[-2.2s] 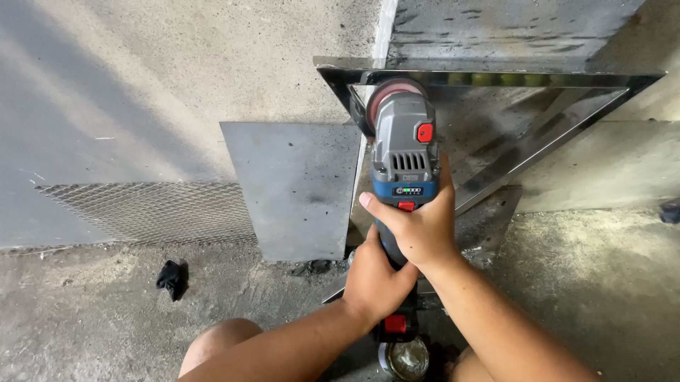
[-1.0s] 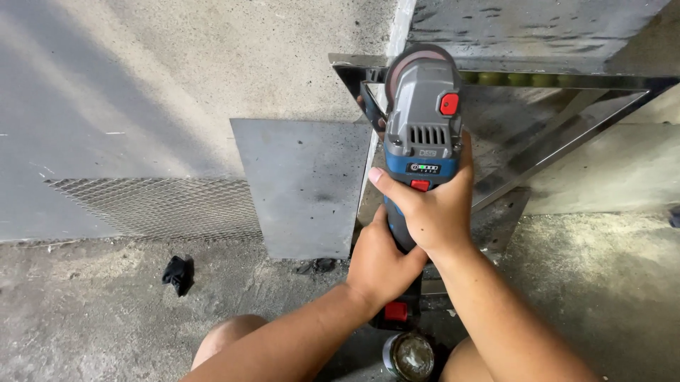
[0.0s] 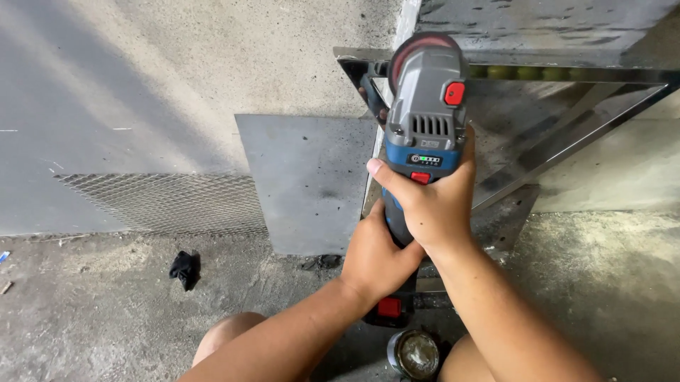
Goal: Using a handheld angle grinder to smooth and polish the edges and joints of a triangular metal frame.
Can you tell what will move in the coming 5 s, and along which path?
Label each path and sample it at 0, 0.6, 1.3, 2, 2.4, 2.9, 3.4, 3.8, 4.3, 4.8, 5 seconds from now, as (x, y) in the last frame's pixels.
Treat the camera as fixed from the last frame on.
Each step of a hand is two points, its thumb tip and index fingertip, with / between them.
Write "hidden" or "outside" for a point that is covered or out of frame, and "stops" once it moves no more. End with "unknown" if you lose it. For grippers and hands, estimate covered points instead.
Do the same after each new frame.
blue and gray cordless angle grinder: (420, 169) (415, 164) (448, 168) (425, 176) (409, 184) (427, 182) (419, 188) (411, 181) (419, 191) (453, 192) (439, 193)
left hand: (423, 235)/(406, 217) (419, 234)/(402, 214) (446, 238)/(420, 221) (448, 242)/(418, 215) (440, 248)/(411, 216) (436, 247)/(413, 220) (435, 249)/(411, 220) (432, 244)/(406, 216) (435, 253)/(409, 226) (453, 250)/(416, 232) (452, 254)/(419, 234)
right hand: (375, 161)/(431, 116) (366, 155)/(418, 108) (400, 160)/(448, 118) (379, 178)/(422, 126) (367, 187)/(408, 129) (383, 177)/(435, 137) (378, 183)/(424, 137) (367, 179)/(413, 129) (379, 188)/(424, 145) (411, 183)/(461, 153) (397, 188)/(442, 145)

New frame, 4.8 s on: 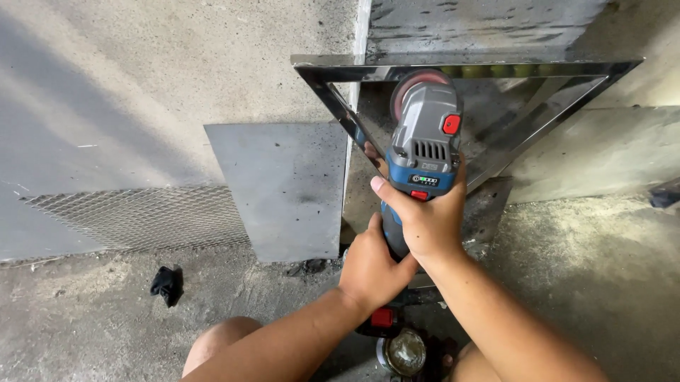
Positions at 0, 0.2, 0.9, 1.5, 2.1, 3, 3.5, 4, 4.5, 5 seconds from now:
blue and gray cordless angle grinder: (419, 188) (405, 189) (398, 190) (395, 189) (365, 190) (372, 179) (363, 181) (395, 172) (373, 180) (417, 172)
left hand: (424, 244)/(390, 229) (422, 247)/(392, 230) (405, 251)/(385, 231) (402, 249)/(382, 233) (394, 246)/(371, 216) (387, 238)/(365, 212) (391, 236)/(367, 209) (395, 235)/(379, 219) (393, 237)/(376, 215) (415, 233)/(385, 206)
right hand: (376, 181)/(421, 149) (363, 187)/(403, 143) (355, 186)/(399, 147) (349, 183)/(394, 142) (321, 196)/(353, 149) (325, 179)/(353, 143) (317, 189)/(347, 141) (351, 163)/(400, 123) (328, 178)/(371, 126) (377, 165)/(429, 131)

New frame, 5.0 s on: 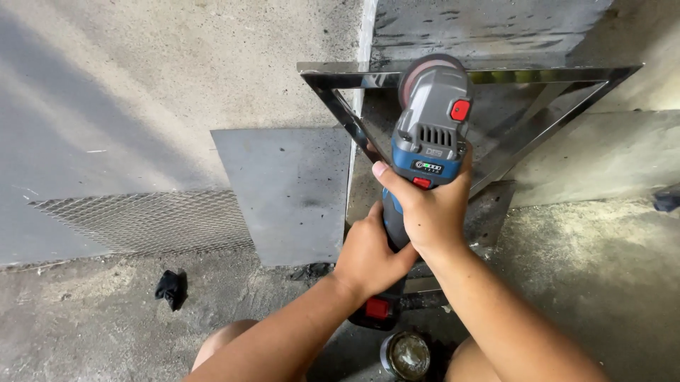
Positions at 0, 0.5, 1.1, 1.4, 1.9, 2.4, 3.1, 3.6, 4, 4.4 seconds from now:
blue and gray cordless angle grinder: (422, 175) (429, 172) (417, 183) (411, 184) (416, 182) (412, 185) (417, 186) (408, 192) stops
left hand: (419, 235)/(389, 209) (421, 239)/(394, 217) (420, 248)/(395, 225) (425, 242)/(398, 227) (416, 241)/(391, 224) (416, 239)/(391, 228) (418, 241)/(386, 221) (417, 249)/(398, 229) (415, 250)/(398, 228) (407, 252)/(396, 233)
right hand: (382, 168)/(433, 135) (390, 161)/(444, 130) (383, 173)/(435, 133) (356, 179)/(403, 132) (386, 171)/(434, 139) (374, 182)/(414, 142) (357, 178)/(405, 144) (367, 189)/(409, 144) (363, 190)/(403, 146) (368, 186)/(410, 154)

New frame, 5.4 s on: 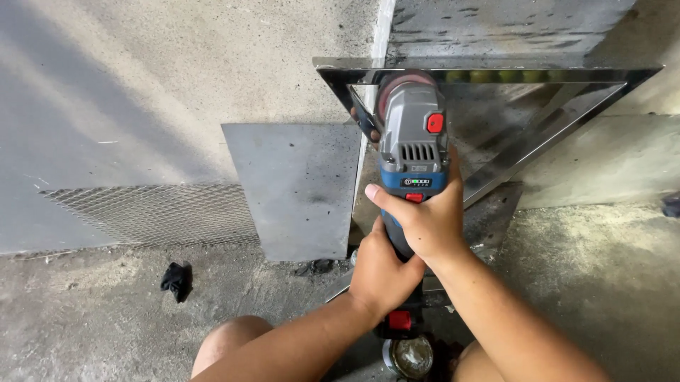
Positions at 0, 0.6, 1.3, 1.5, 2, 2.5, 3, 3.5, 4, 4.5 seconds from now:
blue and gray cordless angle grinder: (413, 190) (405, 177) (385, 175) (393, 175) (383, 177) (445, 170) (398, 178) (412, 186) (432, 183) (435, 183)
left hand: (427, 237)/(402, 228) (421, 225)/(398, 220) (404, 220)/(382, 218) (408, 221)/(385, 218) (405, 235)/(388, 207) (429, 235)/(409, 220) (422, 236)/(399, 208) (418, 237)/(387, 217) (433, 240)/(402, 217) (428, 241)/(394, 212)
right hand: (371, 187)/(415, 147) (360, 179)/(407, 130) (341, 177)/(384, 124) (349, 173)/(399, 130) (339, 176)/(384, 122) (403, 157)/(443, 138) (356, 178)/(398, 125) (371, 181)/(417, 143) (373, 174)/(417, 139) (381, 169)/(418, 135)

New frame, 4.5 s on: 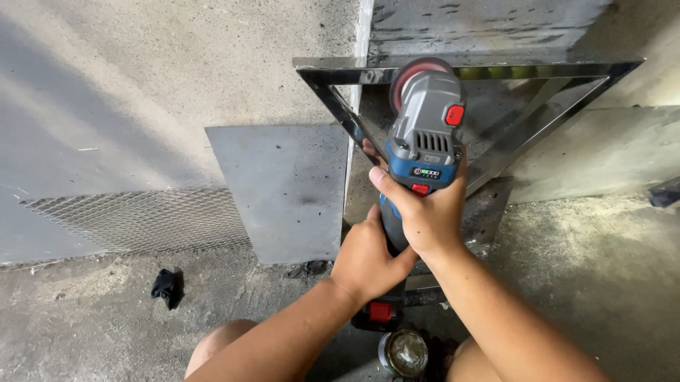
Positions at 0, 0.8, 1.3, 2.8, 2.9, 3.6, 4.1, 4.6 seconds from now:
blue and gray cordless angle grinder: (421, 181) (409, 187) (410, 189) (395, 192) (390, 192) (380, 197) (391, 190) (380, 198)
left hand: (416, 240)/(382, 212) (419, 246)/(390, 230) (418, 248)/(387, 229) (412, 244)/(390, 231) (410, 250)/(390, 224) (400, 253)/(382, 223) stops
right hand: (365, 169)/(401, 134) (364, 185)/(404, 144) (370, 187)/(407, 148) (357, 194)/(393, 143) (351, 193)/(388, 144) (346, 198)/(378, 153) (352, 190)/(391, 147) (345, 199)/(378, 150)

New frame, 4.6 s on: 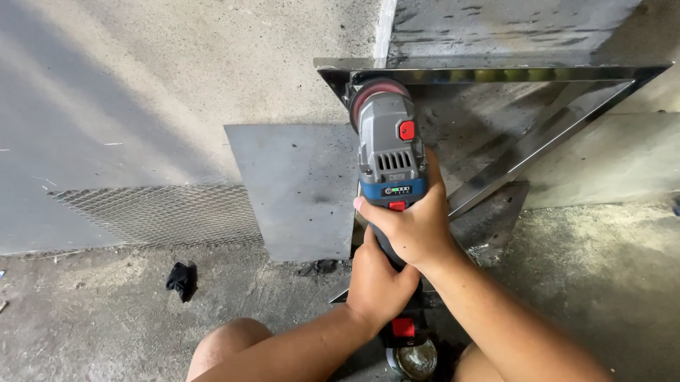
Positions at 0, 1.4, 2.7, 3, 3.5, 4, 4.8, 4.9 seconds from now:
blue and gray cordless angle grinder: (395, 198) (395, 186) (413, 195) (427, 194) (415, 190) (406, 188) (387, 183) (383, 187)
left hand: (416, 255)/(396, 229) (413, 226)/(392, 220) (423, 253)/(405, 225) (437, 246)/(408, 234) (422, 250)/(406, 223) (421, 244)/(403, 217) (408, 227)/(387, 216) (411, 229)/(390, 220)
right hand: (360, 199)/(395, 151) (357, 189)/(397, 141) (373, 190)/(417, 141) (391, 189)/(437, 152) (374, 186)/(418, 143) (364, 184)/(411, 136) (344, 188)/(387, 129) (342, 192)/(380, 135)

